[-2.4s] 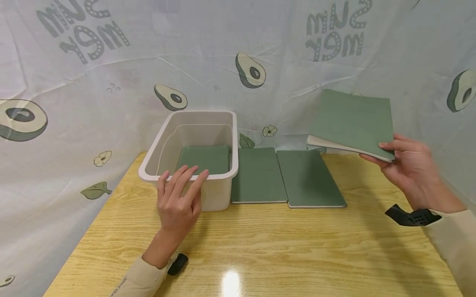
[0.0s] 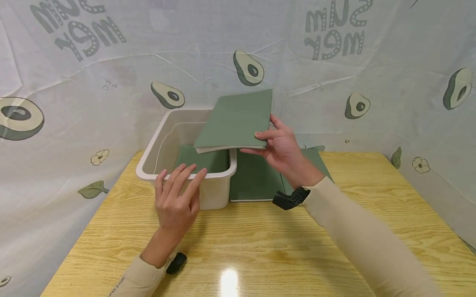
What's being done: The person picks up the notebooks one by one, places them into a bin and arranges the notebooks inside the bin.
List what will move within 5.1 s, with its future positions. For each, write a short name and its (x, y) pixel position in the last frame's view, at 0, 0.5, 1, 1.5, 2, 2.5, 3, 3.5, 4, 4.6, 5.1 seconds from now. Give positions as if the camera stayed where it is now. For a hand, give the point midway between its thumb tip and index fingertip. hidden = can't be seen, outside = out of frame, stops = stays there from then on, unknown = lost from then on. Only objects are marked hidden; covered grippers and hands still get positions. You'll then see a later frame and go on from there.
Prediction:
green notebook: (237, 121) (217, 129) (210, 135) (203, 143) (200, 150) (193, 155) (195, 155) (200, 159) stops
right hand: (255, 122) (232, 128) (222, 130) (211, 135) (206, 140) (205, 138) (202, 137) (201, 135) (197, 141) (208, 151) (251, 158)

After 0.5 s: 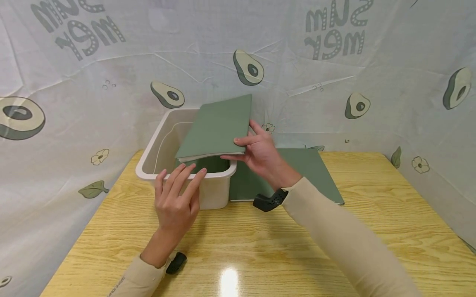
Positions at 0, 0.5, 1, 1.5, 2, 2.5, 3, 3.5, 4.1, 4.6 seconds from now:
green notebook: (217, 129) (210, 135) (203, 143) (200, 150) (193, 155) (195, 155) (200, 159) stops
right hand: (232, 128) (222, 130) (211, 135) (206, 139) (205, 138) (202, 137) (201, 135) (197, 141) (208, 151) (251, 158)

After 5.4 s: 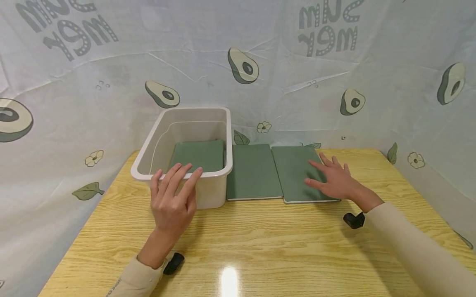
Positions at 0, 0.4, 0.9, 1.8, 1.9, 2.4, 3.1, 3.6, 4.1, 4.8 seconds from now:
green notebook: (304, 173) (304, 173) (304, 173) (304, 173) (304, 173) (303, 174) (303, 172) (303, 170) (303, 167) (303, 157)
right hand: (301, 171) (302, 174) (300, 181) (304, 175) (307, 172) (319, 163) (323, 168) (323, 169) (323, 166) (327, 155)

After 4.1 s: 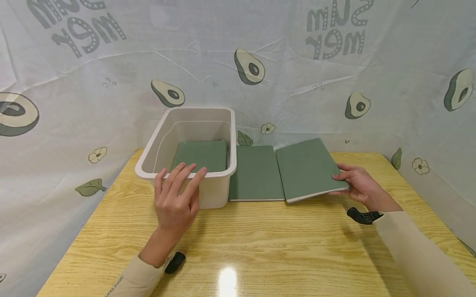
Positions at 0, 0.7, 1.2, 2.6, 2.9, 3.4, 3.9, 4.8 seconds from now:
green notebook: (310, 169) (311, 157) (305, 143) (274, 111) (269, 109) (260, 106) (249, 103) (227, 112)
right hand: (327, 169) (331, 158) (325, 144) (295, 112) (290, 109) (280, 106) (270, 104) (248, 111)

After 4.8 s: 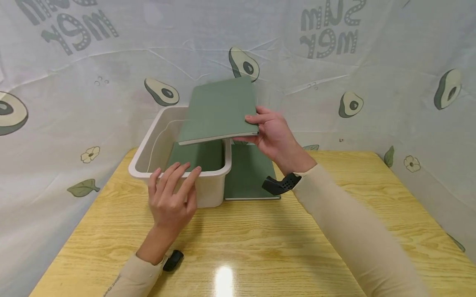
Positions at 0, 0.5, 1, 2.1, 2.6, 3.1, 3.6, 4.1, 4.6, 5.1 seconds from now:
green notebook: (219, 111) (204, 122) (197, 136) (191, 150) (194, 154) stops
right hand: (242, 110) (220, 121) (208, 131) (201, 135) (201, 132) (216, 136) (248, 156) (256, 174) (254, 183) (259, 166)

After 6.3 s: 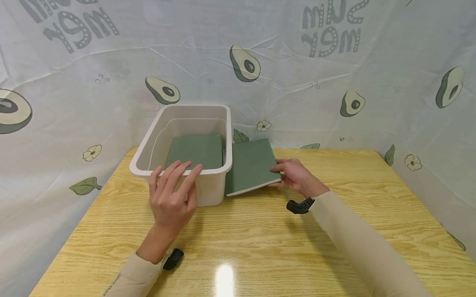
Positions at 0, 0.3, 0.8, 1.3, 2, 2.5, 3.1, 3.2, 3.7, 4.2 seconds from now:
green notebook: (251, 167) (251, 167) (253, 161) (261, 149) (268, 127) (267, 119) (257, 120) (254, 122) (231, 127) (209, 133)
right hand: (265, 163) (266, 165) (271, 160) (282, 150) (292, 129) (293, 121) (281, 122) (277, 123) (252, 126) (225, 129)

